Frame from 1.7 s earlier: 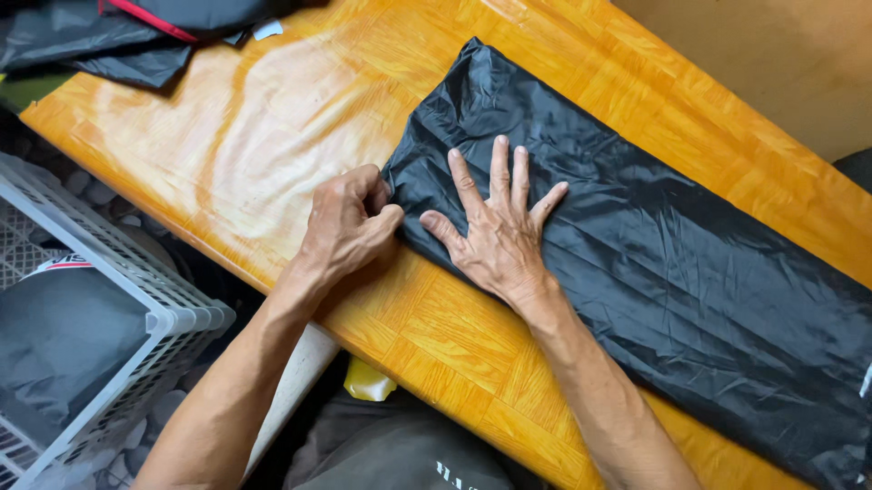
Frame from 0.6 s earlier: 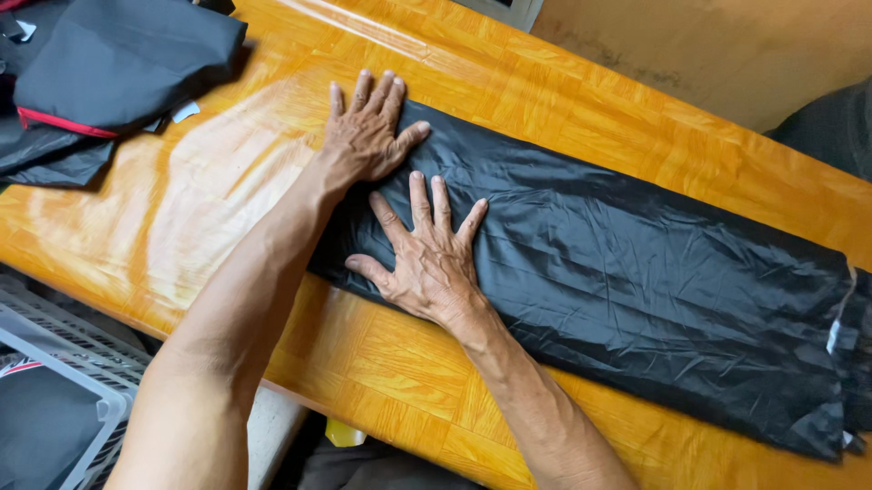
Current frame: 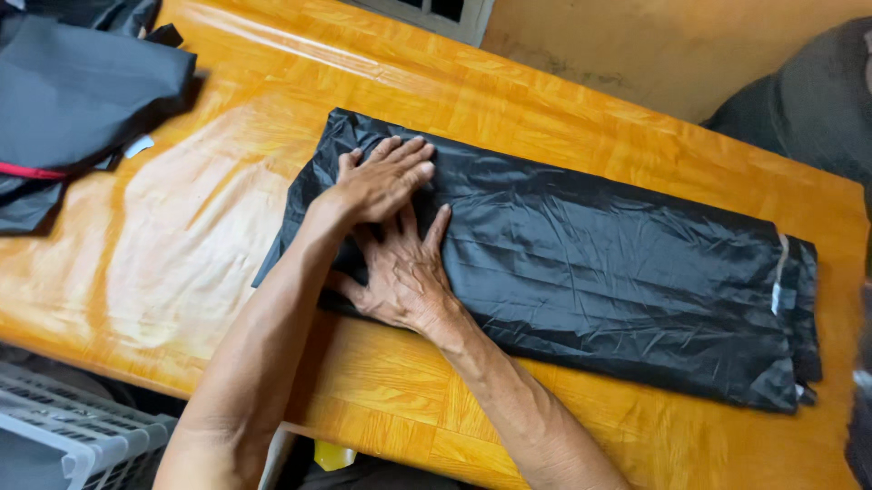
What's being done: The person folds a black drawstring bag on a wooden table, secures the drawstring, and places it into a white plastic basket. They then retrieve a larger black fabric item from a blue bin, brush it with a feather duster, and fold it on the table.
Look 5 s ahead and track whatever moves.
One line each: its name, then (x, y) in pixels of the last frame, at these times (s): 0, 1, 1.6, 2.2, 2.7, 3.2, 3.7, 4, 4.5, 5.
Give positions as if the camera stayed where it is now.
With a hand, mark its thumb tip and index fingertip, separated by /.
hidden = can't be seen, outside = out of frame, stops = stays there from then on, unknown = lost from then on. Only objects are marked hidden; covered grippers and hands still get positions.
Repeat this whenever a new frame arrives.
left hand: (430, 165)/(429, 147) (450, 209)/(427, 146) (452, 207)/(426, 144) (421, 212)/(420, 148) (452, 209)/(427, 143) (447, 211)/(421, 140) (410, 158)/(380, 124) (374, 133)/(336, 105) (496, 290)/(452, 197) (479, 298)/(455, 212)
right hand: (324, 285)/(346, 219) (484, 198)/(511, 159) (703, 225)/(744, 213) (388, 193)/(424, 144) (615, 211)/(656, 185) (648, 186)/(699, 162) (419, 188)/(442, 152) (409, 201)/(441, 154) (438, 198)/(458, 154) (457, 292)/(497, 228)

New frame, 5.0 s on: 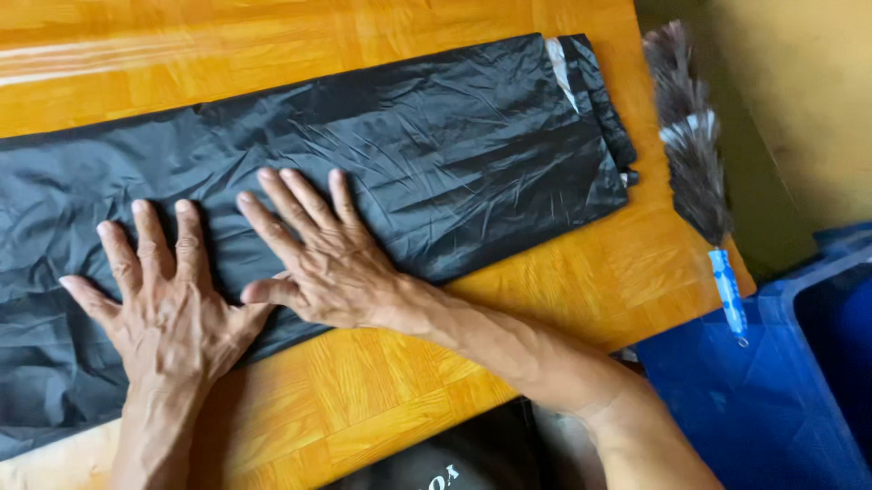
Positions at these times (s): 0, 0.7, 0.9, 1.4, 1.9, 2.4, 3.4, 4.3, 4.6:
left hand: (273, 288)/(182, 208) (294, 281)/(183, 204) (289, 284)/(174, 205) (216, 259)/(166, 213) (114, 173)/(16, 156) (11, 167)/outside (210, 310)/(131, 247) (232, 165)/(200, 111) (310, 203)/(232, 127)
right hand: (247, 295)/(244, 198) (514, 146)/(533, 81) (218, 218)/(210, 125) (144, 172)/(161, 110) (156, 169)/(175, 109) (129, 204)/(163, 108) (144, 204)/(170, 104) (203, 186)/(210, 107) (368, 102)/(395, 60)

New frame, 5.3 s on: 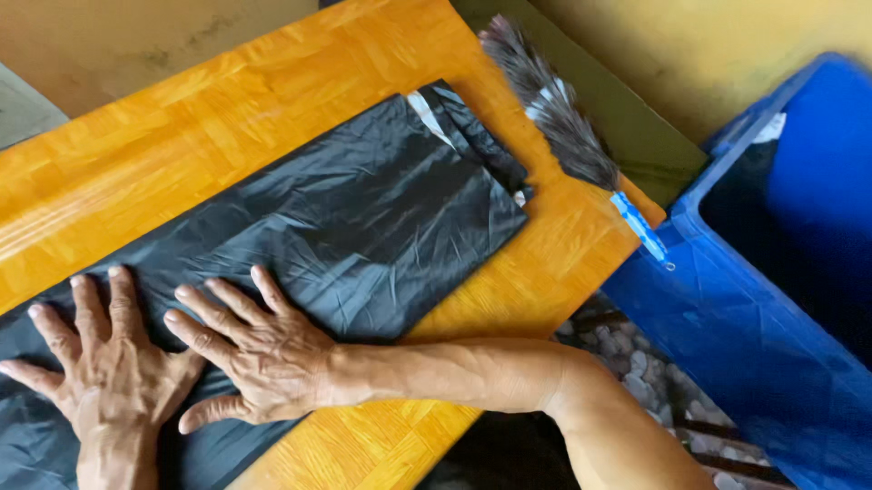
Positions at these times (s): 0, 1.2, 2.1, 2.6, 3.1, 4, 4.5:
large black folded fabric with silver stripe: (252, 293) (252, 293) (252, 293) (284, 423) (314, 393) (231, 309) (244, 307)
left hand: (197, 316)/(114, 273) (216, 316)/(96, 269) outside/(172, 440) outside (130, 370)/(157, 353) (112, 250)/(104, 245) (105, 258)/(101, 254)
right hand: (191, 419)/(175, 308) (254, 403)/(235, 392) (355, 312)/(329, 315) (473, 367)/(460, 391) (345, 243)/(330, 239) (124, 289)/(115, 218) (298, 173)/(317, 120)

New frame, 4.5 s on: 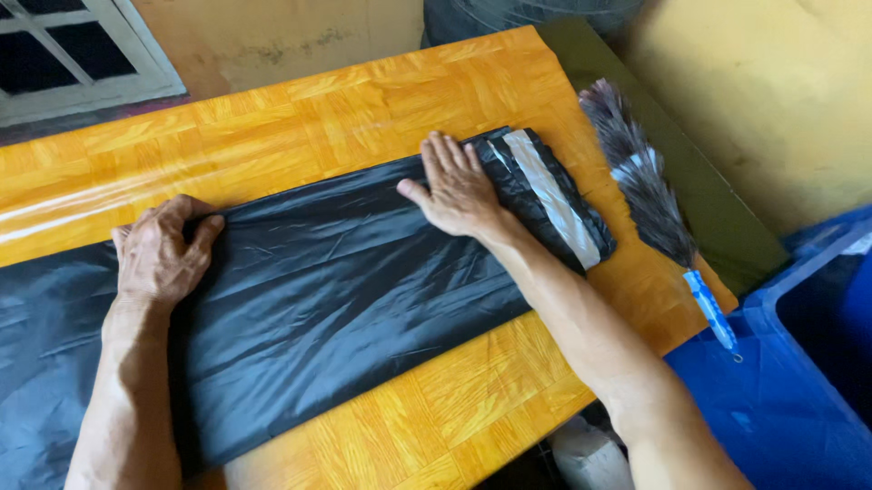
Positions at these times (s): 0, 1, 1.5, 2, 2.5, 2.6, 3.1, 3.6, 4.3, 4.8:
large black folded fabric with silver stripe: (313, 293) (297, 294) (300, 288) (303, 284) (314, 290) (293, 284) (314, 290) (353, 276) (359, 271) (359, 268)
left hand: (219, 222)/(215, 218) (209, 220)/(207, 217) (215, 220)/(207, 215) (216, 215)/(212, 210) (219, 217)/(214, 211) (219, 215)/(215, 209) (198, 221)/(196, 215) (174, 216)/(151, 217) (28, 256)/outside (213, 339)/(146, 301)
right hand: (399, 184)/(422, 140) (425, 279)/(438, 206) (539, 236)/(559, 193) (649, 226)/(645, 221) (614, 243)/(618, 228) (614, 240)/(621, 224) (213, 204)/(207, 196) (219, 203)/(241, 202) stops

